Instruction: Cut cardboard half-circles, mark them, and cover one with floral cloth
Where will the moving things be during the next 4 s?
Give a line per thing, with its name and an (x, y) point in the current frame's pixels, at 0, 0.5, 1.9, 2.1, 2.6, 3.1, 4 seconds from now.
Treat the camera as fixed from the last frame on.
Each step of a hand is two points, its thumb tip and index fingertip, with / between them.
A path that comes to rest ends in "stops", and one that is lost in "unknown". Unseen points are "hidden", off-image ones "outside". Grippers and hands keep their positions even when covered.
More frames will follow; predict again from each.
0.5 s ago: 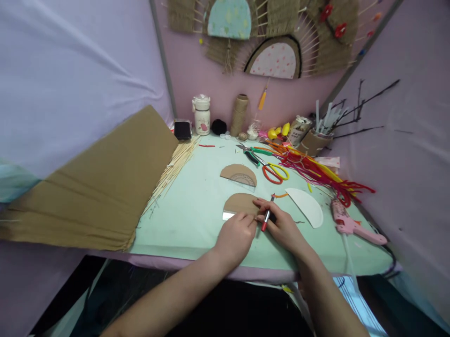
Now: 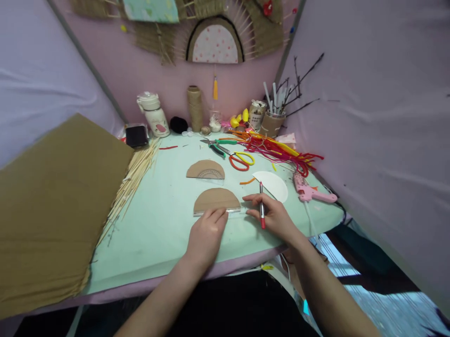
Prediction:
red and silver pen: (262, 206) (258, 210) (259, 208) (258, 208) (258, 208) (238, 222) (239, 223)
left hand: (221, 220)/(229, 213) (220, 219)/(229, 212) (220, 220)/(226, 215) (220, 220)/(225, 216) (219, 220)/(225, 214) (222, 220)/(226, 216) (223, 232)/(224, 218)
right hand: (248, 210)/(254, 207) (247, 216)/(248, 211) (247, 216)/(249, 210) (247, 216)/(249, 210) (246, 216)/(248, 210) (231, 224)/(229, 218) (232, 224)/(228, 219)

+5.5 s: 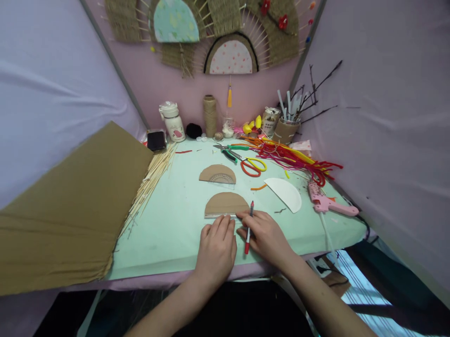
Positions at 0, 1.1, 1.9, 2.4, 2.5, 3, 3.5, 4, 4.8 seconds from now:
red and silver pen: (249, 228) (250, 227) (250, 227) (286, 209) (297, 204) (294, 202) (289, 202) (252, 198) (245, 201)
right hand: (242, 228)/(238, 225) (242, 226)/(237, 221) (241, 225)/(237, 221) (268, 204)/(273, 207) (278, 197)/(284, 201) (287, 193)/(277, 186) (274, 191)/(268, 191) (238, 197)/(236, 200) (233, 201)/(236, 207)

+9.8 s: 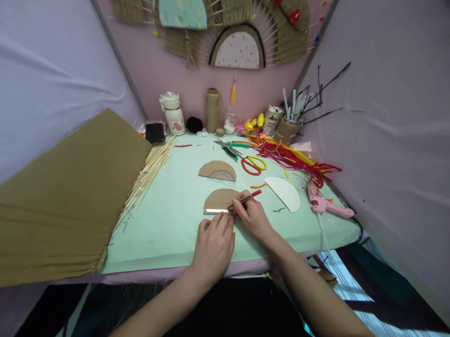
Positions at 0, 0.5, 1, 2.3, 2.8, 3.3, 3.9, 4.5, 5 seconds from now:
red and silver pen: (245, 199) (260, 217) (264, 225) (291, 214) (286, 194) (230, 175) (247, 197) (249, 206) (257, 212)
clear straight ruler: (227, 213) (228, 213) (229, 221) (264, 199) (273, 188) (276, 193) stops
clear plastic protractor: (221, 175) (221, 175) (221, 175) (221, 175) (221, 175) (219, 173) (230, 198) (227, 206) (232, 210)
left hand: (232, 230)/(235, 216) (232, 231)/(235, 218) (234, 238)/(241, 231) (234, 237)/(240, 235) (234, 238)/(239, 237) (234, 238)/(239, 237) (228, 236)/(236, 230) (212, 214)/(212, 196) (218, 220)/(218, 206)
right hand: (235, 199)/(236, 205) (247, 217)/(246, 210) (252, 224)/(253, 223) (276, 202)/(282, 205) (273, 186)/(281, 182) (223, 184)/(225, 175) (238, 206)/(239, 195) (239, 217)/(242, 206) (243, 219)/(248, 211)

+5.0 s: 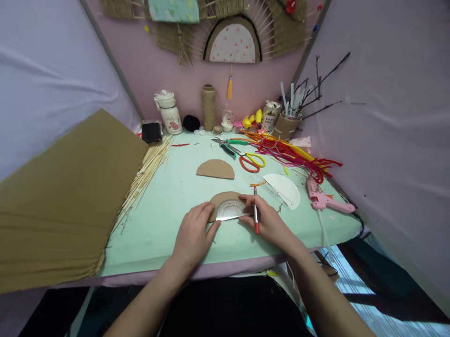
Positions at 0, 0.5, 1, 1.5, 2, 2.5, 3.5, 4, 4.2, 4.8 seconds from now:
left hand: (217, 220)/(216, 206) (218, 218)/(218, 208) (217, 218)/(218, 209) (217, 219)/(218, 208) (217, 219)/(217, 209) (217, 219)/(218, 209) (218, 219)/(219, 211) (216, 215)/(218, 214) (216, 214)/(217, 215) (221, 216)/(228, 209)

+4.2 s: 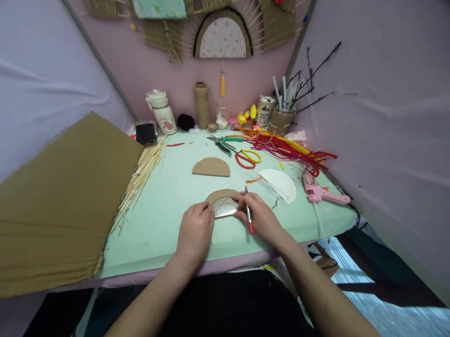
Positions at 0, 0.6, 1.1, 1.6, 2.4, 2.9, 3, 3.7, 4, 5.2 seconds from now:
red and silver pen: (249, 210) (249, 210) (248, 210) (249, 211) (283, 206) (244, 217) (243, 219) (248, 210) (245, 179) (237, 182)
left hand: (211, 211)/(213, 212) (217, 213)/(224, 206) (220, 215)/(227, 202) (220, 220)/(228, 205) stops
right hand: (237, 212)/(240, 211) (237, 212)/(240, 212) (237, 211)/(239, 211) (237, 212)/(240, 212) (265, 199)/(272, 199) (233, 215)/(231, 212) (232, 216)/(227, 210) (236, 206)/(230, 204) (237, 171)/(233, 183) (227, 188)/(228, 190)

